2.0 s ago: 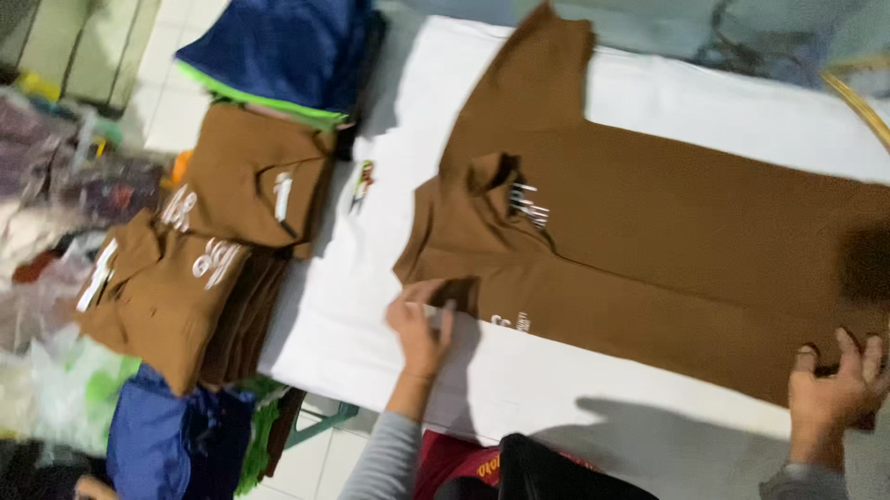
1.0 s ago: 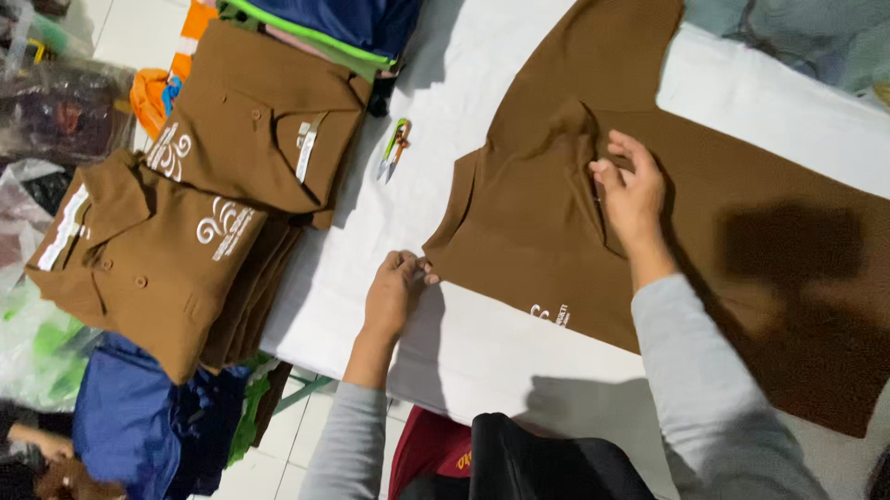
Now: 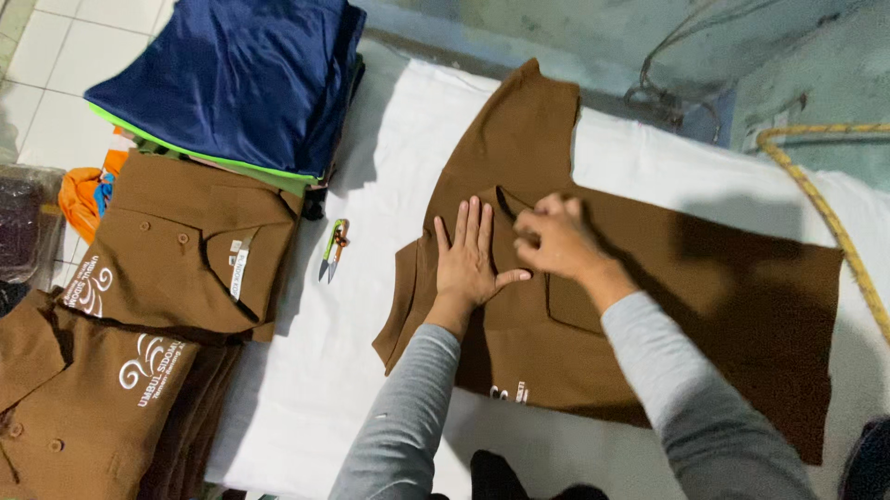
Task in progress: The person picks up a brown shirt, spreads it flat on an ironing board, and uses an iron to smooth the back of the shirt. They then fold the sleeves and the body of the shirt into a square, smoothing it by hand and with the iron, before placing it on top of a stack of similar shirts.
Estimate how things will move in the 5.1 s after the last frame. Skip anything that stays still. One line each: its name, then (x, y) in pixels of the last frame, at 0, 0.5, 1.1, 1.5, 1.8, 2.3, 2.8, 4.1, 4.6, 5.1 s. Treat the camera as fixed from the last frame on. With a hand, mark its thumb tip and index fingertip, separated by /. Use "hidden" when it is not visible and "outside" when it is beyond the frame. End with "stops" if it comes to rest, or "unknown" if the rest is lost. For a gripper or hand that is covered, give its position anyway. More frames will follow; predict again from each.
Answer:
brown polo shirt: (612, 292) (594, 294) (592, 300) (608, 308) (620, 310) (626, 308) (616, 302) (617, 349) (653, 358) (630, 364)
left hand: (531, 286)/(489, 214) (529, 285)/(489, 217) (503, 318)/(503, 303) (464, 302)/(462, 303) (445, 315)/(423, 281) (437, 256)/(416, 245) (421, 246)/(420, 226) (415, 245)/(421, 241) (441, 256)/(454, 241) (507, 303)/(507, 258)
right hand: (521, 246)/(528, 234) (542, 246)/(554, 215) (512, 276)/(512, 256) (501, 378)/(488, 345) (494, 339)/(509, 295) (558, 310)/(562, 285) (760, 271)/(751, 228) (553, 290)/(551, 276) (519, 347)/(516, 314) (614, 346)/(618, 322)

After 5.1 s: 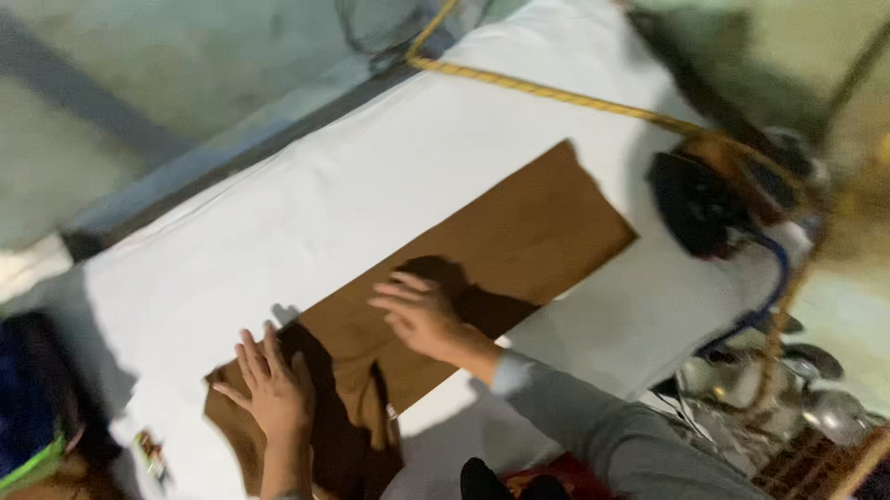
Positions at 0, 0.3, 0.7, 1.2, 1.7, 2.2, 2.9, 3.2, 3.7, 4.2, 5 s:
brown polo shirt: (431, 312) (429, 301) (427, 292) (427, 309) (432, 305) (412, 329) (395, 343) (391, 350) (406, 328) (428, 318) (425, 310)
left hand: (305, 361)/(272, 333) (359, 338)/(327, 310) (388, 319)/(359, 284) (457, 267)/(435, 231) (263, 375)/(220, 366) (345, 430)/(307, 406) (308, 448)/(319, 429) (179, 458)/(264, 423) (271, 422)/(284, 425) (277, 377)/(234, 369) (469, 358)/(437, 325)
right hand: (395, 318)/(376, 303) (588, 229)/(575, 213) (583, 204)/(575, 188) (535, 196)/(540, 155) (535, 191)/(537, 153) (400, 475)/(376, 454) (406, 464)/(404, 466) (306, 382)/(310, 360) (322, 418)/(293, 394) (334, 420)/(306, 379) (571, 242)/(569, 217)

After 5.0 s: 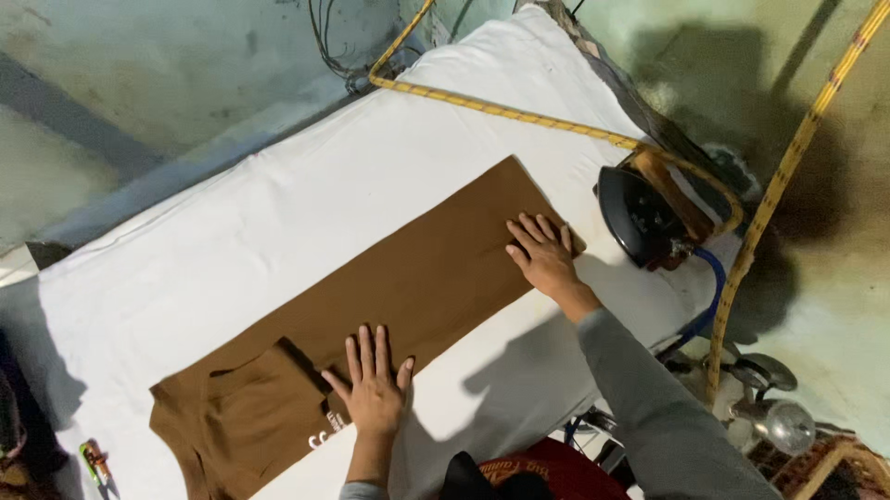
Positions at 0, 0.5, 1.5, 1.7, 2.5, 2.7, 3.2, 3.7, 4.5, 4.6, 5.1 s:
brown polo shirt: (369, 319) (378, 320) (351, 332) (311, 357) (311, 363) (317, 365) (322, 362) (328, 358) (248, 422) (242, 421) (216, 432)
left hand: (409, 367)/(379, 334) (459, 323)/(424, 289) (452, 315)/(436, 284) (333, 321)/(354, 307) (373, 331)/(323, 318) (405, 332)/(365, 307) (404, 330)/(366, 305) (471, 355)/(430, 311) outside/(225, 474) outside/(222, 474) outside
right hand: (514, 252)/(513, 228) (622, 191)/(619, 187) (449, 264)/(453, 221) (377, 346)/(369, 294) (402, 267)/(396, 234) (387, 265)/(384, 230) (488, 338)/(490, 305) (469, 321)/(475, 315) (241, 370)/(243, 354) (240, 366)/(241, 352) (247, 421)/(211, 395)

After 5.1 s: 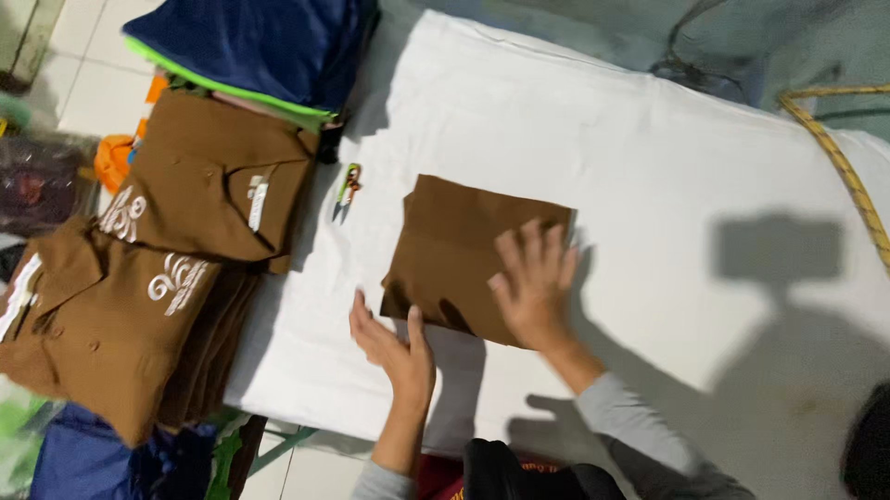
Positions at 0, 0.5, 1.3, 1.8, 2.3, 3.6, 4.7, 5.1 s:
brown polo shirt: (476, 261) (474, 263) (475, 263) (473, 269) (536, 282) (669, 326) (649, 323) (650, 326)
left hand: (419, 310)/(368, 290) (462, 234)/(435, 201) (398, 269)/(372, 253) (410, 310)/(392, 310) (430, 328)/(424, 272) (659, 290)/(656, 271) (553, 363)/(540, 353) (556, 363)/(538, 354)
right hand: (498, 275)/(505, 235) (537, 218)/(544, 204) (498, 256)/(518, 218) (431, 210)/(429, 198) (598, 282)/(598, 239) (700, 318)/(728, 292) (701, 391)/(714, 380) (699, 433)/(690, 426)

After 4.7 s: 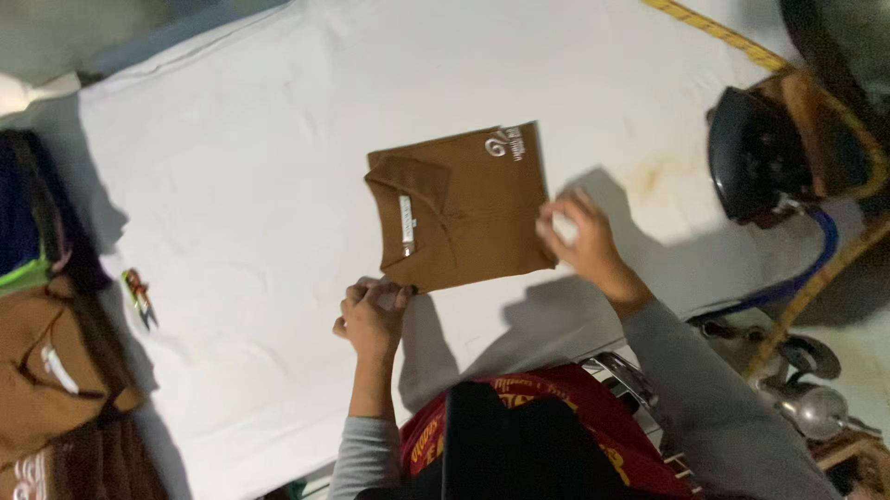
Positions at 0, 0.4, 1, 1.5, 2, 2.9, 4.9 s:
black steam iron with wooden handle: (772, 153) (772, 153) (770, 153) (754, 139) (462, 195) (486, 261) (740, 157)
left hand: (409, 298)/(397, 297) (413, 296)/(398, 297) (411, 297)/(397, 294) (407, 296)/(394, 293) (406, 297)/(393, 299) (404, 300)/(385, 299) (404, 346)/(364, 327)
right hand: (535, 235)/(538, 218) (559, 270)/(549, 269) (800, 166)/(822, 147) (754, 153)/(777, 171) (479, 184)/(475, 159) (519, 295)/(496, 276) (795, 110)/(792, 121)

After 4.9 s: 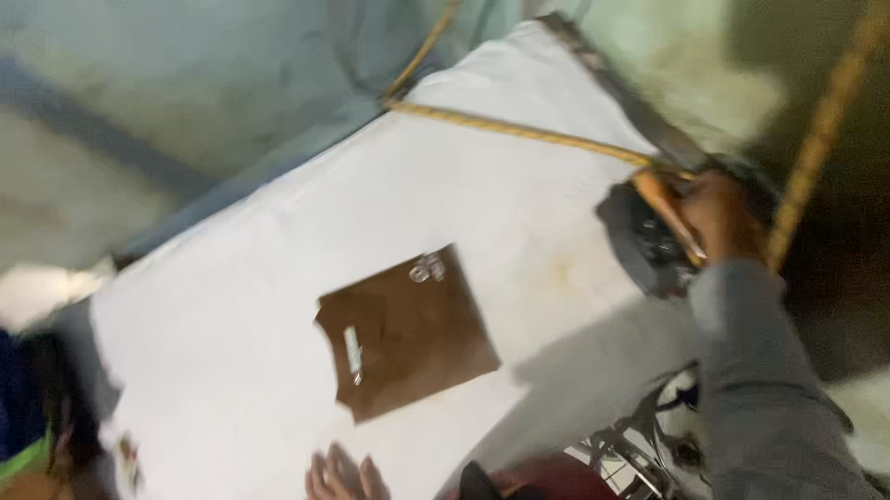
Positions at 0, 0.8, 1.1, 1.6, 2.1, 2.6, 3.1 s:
brown polo shirt: (407, 331) (402, 324) (416, 325) (201, 430) outside outside outside
left hand: (377, 460)/(337, 446) (364, 404)/(364, 405) (391, 392)/(392, 397) outside outside outside outside
right hand: (676, 193)/(681, 200) (344, 299)/(328, 274) (349, 315)/(345, 304) (232, 388)/(215, 353) outside/(32, 492) outside outside

